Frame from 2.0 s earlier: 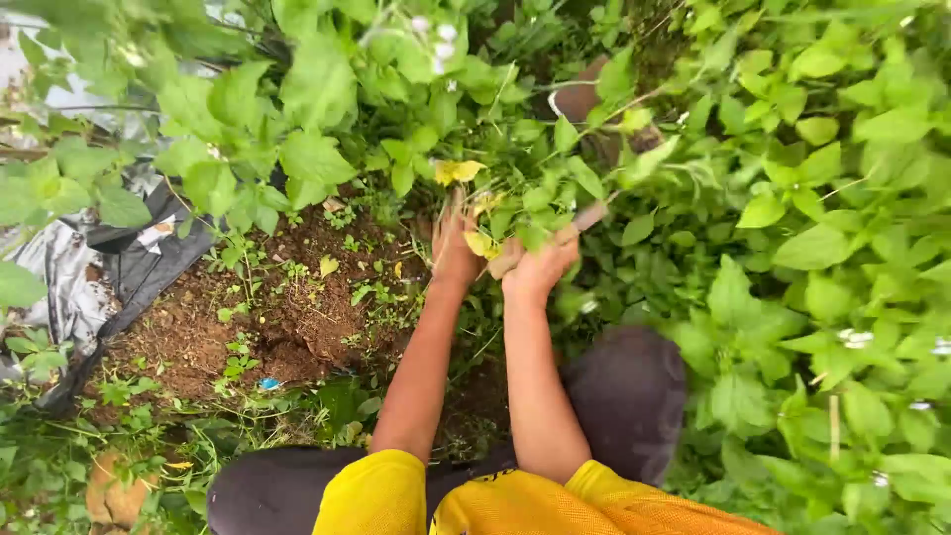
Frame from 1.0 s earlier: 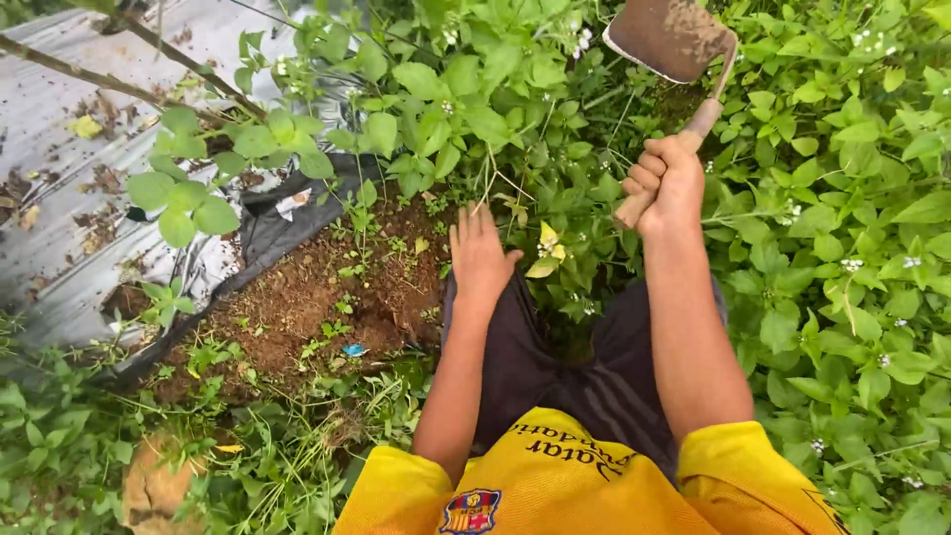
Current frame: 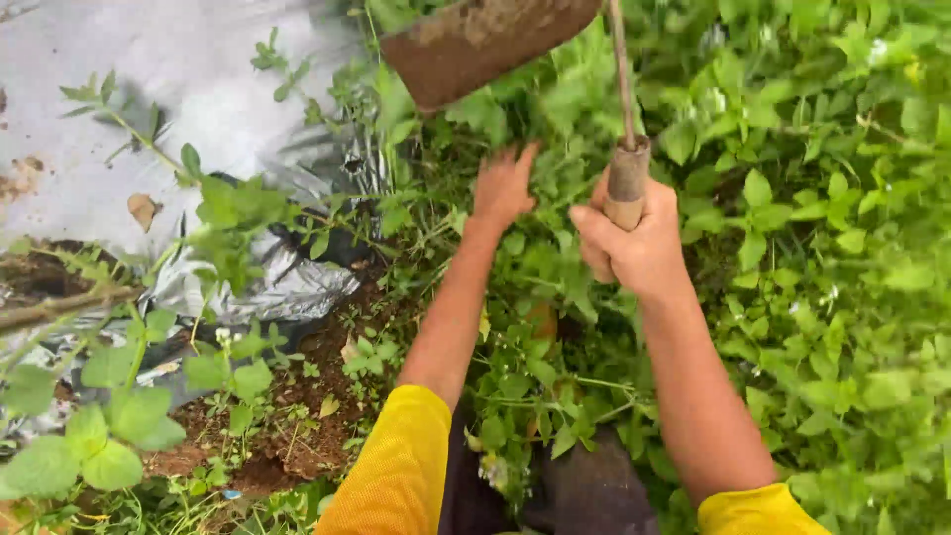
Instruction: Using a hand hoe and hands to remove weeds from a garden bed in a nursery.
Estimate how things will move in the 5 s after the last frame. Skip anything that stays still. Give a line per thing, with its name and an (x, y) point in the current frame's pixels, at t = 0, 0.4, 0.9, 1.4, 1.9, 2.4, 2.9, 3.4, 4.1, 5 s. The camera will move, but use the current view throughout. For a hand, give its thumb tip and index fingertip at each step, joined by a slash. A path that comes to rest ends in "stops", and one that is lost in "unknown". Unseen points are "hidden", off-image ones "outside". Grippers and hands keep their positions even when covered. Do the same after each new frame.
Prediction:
hand hoe with wooden handle: (618, 74) (602, 74) (489, 178) (532, 121) (467, 143) (439, 216) (456, 162) (461, 175) (445, 262) (481, 211)
bunch of leafy green weeds: (535, 327) (537, 284) (554, 313) (546, 327) (542, 326) (543, 321) (546, 322) (547, 331) (534, 344) (542, 335)
left hand: (535, 199)/(536, 140) (533, 234)/(539, 202) (538, 255)/(539, 234) (533, 266)/(535, 256) (526, 272)/(531, 258) (535, 267)/(534, 245) (535, 253)/(536, 259) (530, 252)/(531, 260) (537, 286)/(538, 276) (516, 298)/(535, 270)
right hand: (576, 210)/(595, 229) (569, 150)/(585, 156) (542, 210)/(561, 210) (514, 201)/(526, 202) (486, 220)/(490, 220) (496, 242)/(500, 241) (462, 231)/(478, 229) (464, 256)/(484, 247) (503, 276)/(510, 268) (524, 235)/(533, 207)

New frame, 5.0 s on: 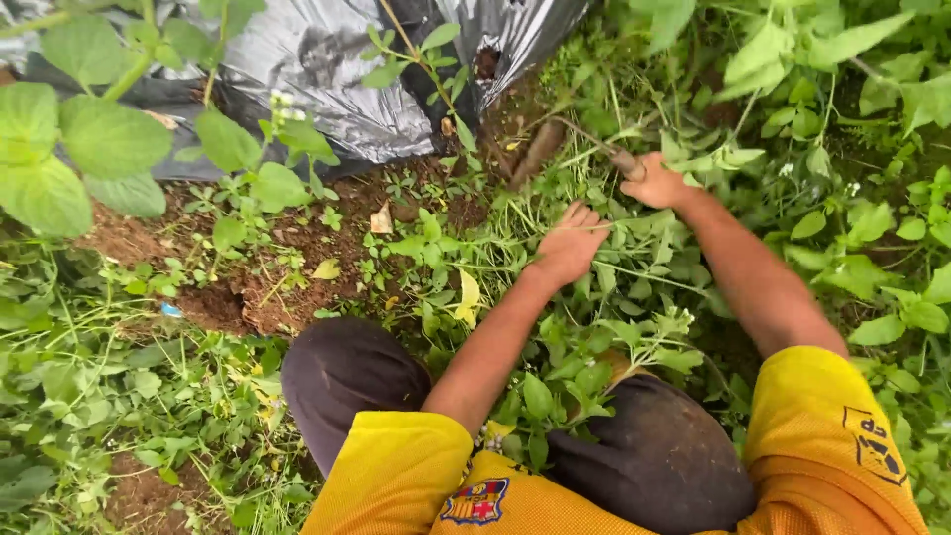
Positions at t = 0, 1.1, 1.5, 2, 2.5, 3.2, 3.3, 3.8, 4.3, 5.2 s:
hand hoe with wooden handle: (582, 137) (567, 140) outside (462, 117) (493, 112) (473, 215) (486, 210) (510, 236) (505, 181) (433, 237)
bunch of leafy green weeds: (587, 297) (566, 316) (529, 340) (506, 356) (508, 377) (518, 388) (510, 383) (522, 385) (520, 382) (490, 378)
left hand: (577, 247)/(611, 228) (571, 295)/(598, 275) (408, 272)/(419, 242) (458, 286)/(453, 271) (494, 314)/(481, 293) (514, 346)/(520, 312) (502, 351)/(521, 321) (511, 357)/(532, 327) (508, 365)/(533, 337) (479, 357)/(452, 357)
right hand: (618, 185)/(638, 161) (618, 201)/(631, 200) (570, 110)/(585, 121) (512, 191)/(528, 199) (538, 211)/(538, 208) (526, 265)/(531, 272) (541, 259)/(549, 261) (563, 267)/(567, 258) (564, 232)/(570, 228) (496, 282)/(506, 285)

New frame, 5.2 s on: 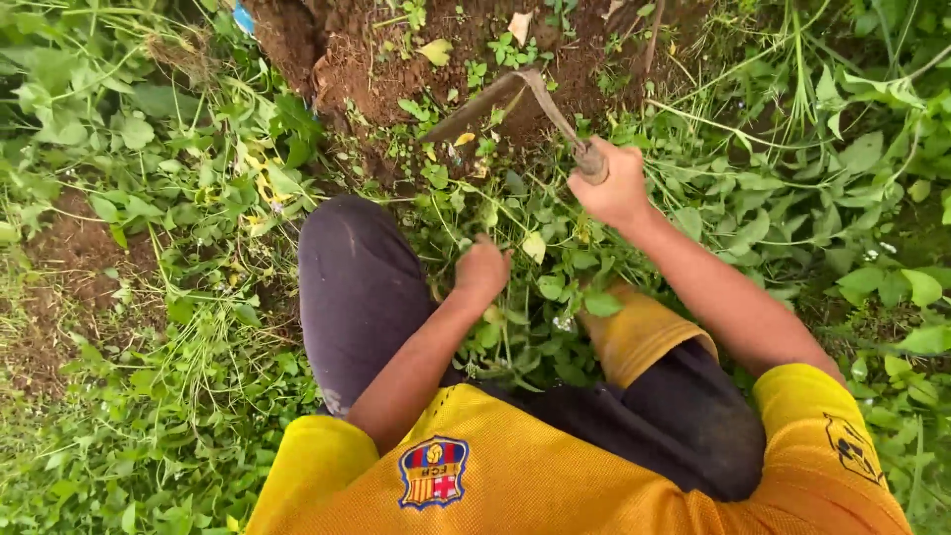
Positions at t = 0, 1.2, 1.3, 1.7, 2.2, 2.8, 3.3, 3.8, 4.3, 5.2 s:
hand hoe with wooden handle: (542, 101) (511, 197) (511, 178) (483, 179) (493, 194) (503, 169) (513, 163) (484, 98) (453, 101) (489, 97)
left hand: (511, 254)/(480, 246) (512, 277)/(502, 258) (515, 281)/(504, 257) (512, 271)/(500, 249) (512, 281)/(503, 259) (510, 281)/(504, 262) (513, 284)/(505, 259) (526, 296)/(511, 278) (508, 281)/(521, 266) (519, 271)/(523, 261)
right hand: (577, 178)/(587, 183) (567, 226)/(568, 212) (563, 225)/(563, 217) (527, 224)/(533, 222) (555, 233)/(552, 231) (543, 216)/(554, 218) (541, 203)/(554, 208) (520, 170)/(526, 181) (512, 187)/(513, 193) (533, 181)/(542, 188)

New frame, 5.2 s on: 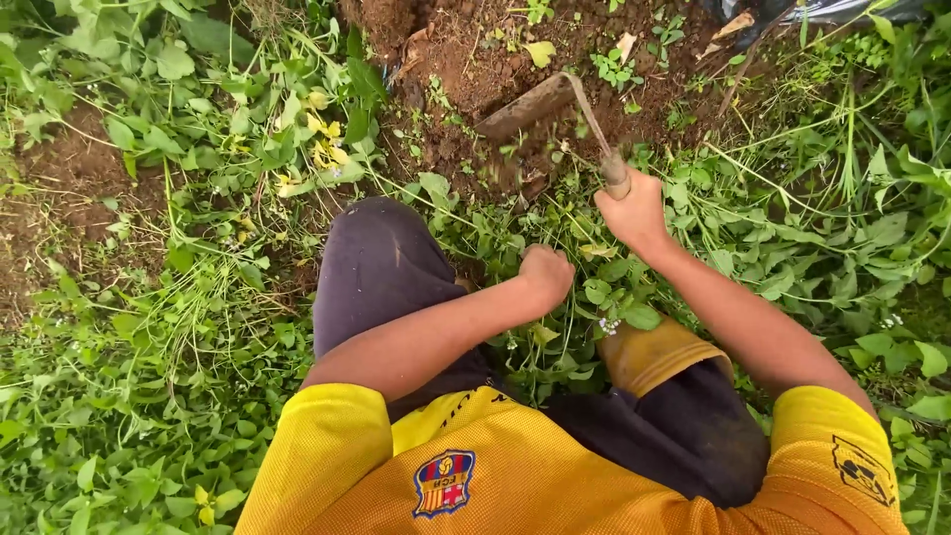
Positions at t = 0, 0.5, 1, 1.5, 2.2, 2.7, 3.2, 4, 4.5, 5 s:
hand hoe with wooden handle: (580, 104) (578, 134) (737, 74) (740, 50) (836, 73) (751, 62) (666, 172) (722, 99) (701, 104) (636, 145)
bunch of leafy green weeds: (553, 290) (558, 294) (567, 287) (569, 288) (585, 288) (572, 297) (568, 294) (583, 288) (576, 293) (566, 290)
left hand: (551, 280)/(555, 271) (554, 272)/(552, 270) (594, 276)/(592, 277) (571, 271)/(611, 246) (589, 264)/(645, 248) (553, 299)/(630, 282) (554, 292)/(628, 277) (583, 266)/(639, 253) (577, 255)/(642, 245) (556, 274)/(629, 255)
right hand: (602, 194)/(610, 202) (602, 219)/(601, 228) (653, 146)/(664, 149) (674, 125)/(685, 137) (729, 123)/(742, 127) (715, 178)/(717, 182) (682, 248)/(686, 254) (718, 181)/(736, 193) (703, 175)/(716, 190) (684, 174)/(699, 192)

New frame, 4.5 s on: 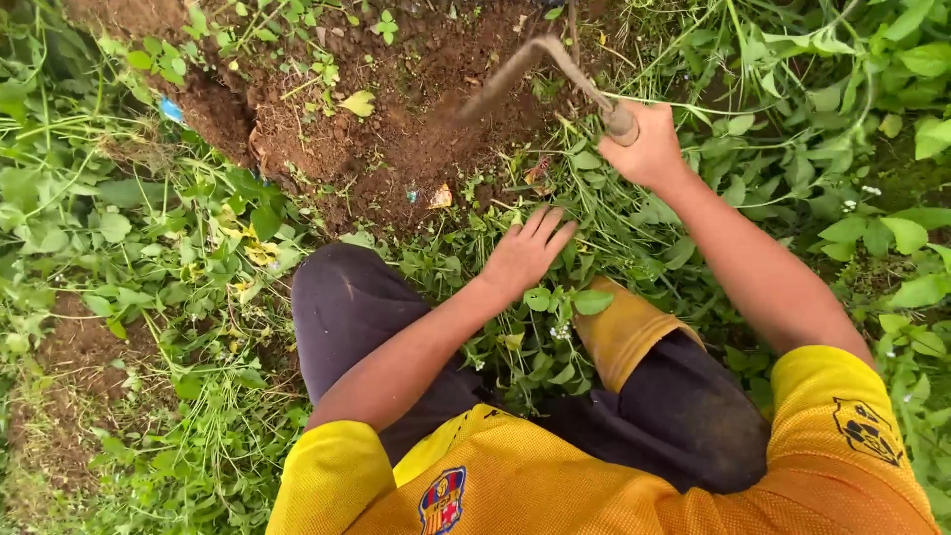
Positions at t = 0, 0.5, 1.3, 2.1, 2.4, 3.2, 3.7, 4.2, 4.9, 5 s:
hand hoe with wooden handle: (565, 67) (521, 133) (560, 115) (513, 173) (486, 170) (459, 187) (483, 199) (469, 185) (530, 131) (583, 84)
left hand: (517, 256)/(574, 224) (510, 279)/(568, 236) (498, 287)/(549, 250) (502, 283)/(541, 247) (497, 287)/(539, 257) (525, 273)/(541, 256) (524, 273)/(543, 253) (535, 270)/(547, 256) (548, 264)/(557, 258) (548, 265)/(556, 260)
right hand: (601, 133)/(618, 144) (580, 141)/(602, 153) (630, 158)/(644, 142) (537, 163)/(557, 162) (543, 172)/(563, 179) (515, 208)/(524, 208) (543, 221)/(555, 220) (522, 215)/(532, 221) (574, 194)/(585, 200) (604, 177)/(608, 182)

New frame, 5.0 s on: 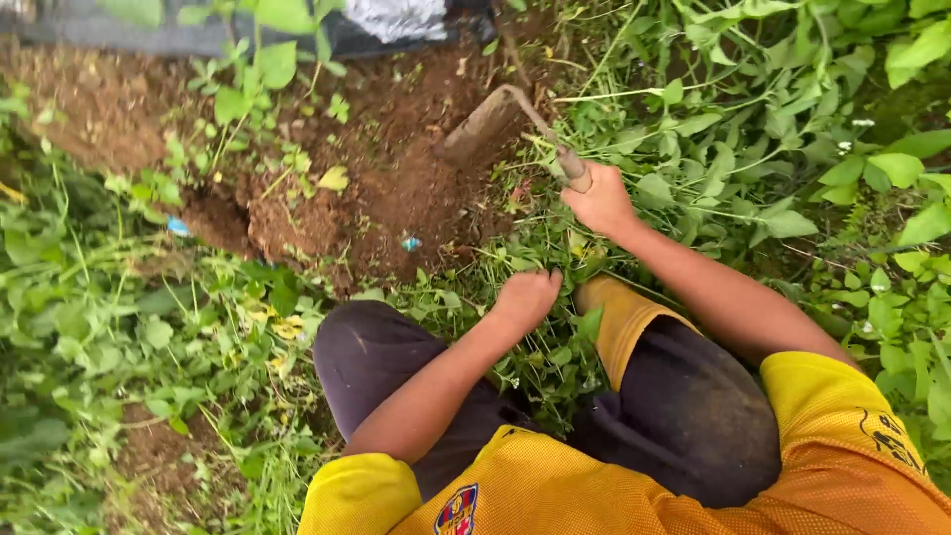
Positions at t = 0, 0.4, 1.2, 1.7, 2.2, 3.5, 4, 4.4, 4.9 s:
hand hoe with wooden handle: (529, 113) (839, 25) (782, 84) (777, 70) (769, 69) (689, 74) (672, 62) (608, 69) (665, 58)
bunch of leafy green weeds: (538, 324) (542, 311) (557, 270) (566, 250) (567, 226) (557, 256) (553, 270) (564, 273) (581, 254)
left hand: (545, 286)/(552, 279) (534, 280)/(540, 289) (548, 194)/(598, 140) (565, 176)/(585, 166) (531, 182)/(563, 177) (524, 216)/(539, 211) (519, 248)/(527, 243) (519, 325)/(511, 319) (538, 172)/(513, 158)
right hand: (574, 191)/(578, 196) (770, 43)/(776, 68) (706, 120)/(719, 130) (713, 113)/(736, 117) (702, 95)/(705, 112) (636, 101)/(641, 116) (626, 110)/(624, 142) (615, 154)/(621, 153) (666, 151)/(669, 154)

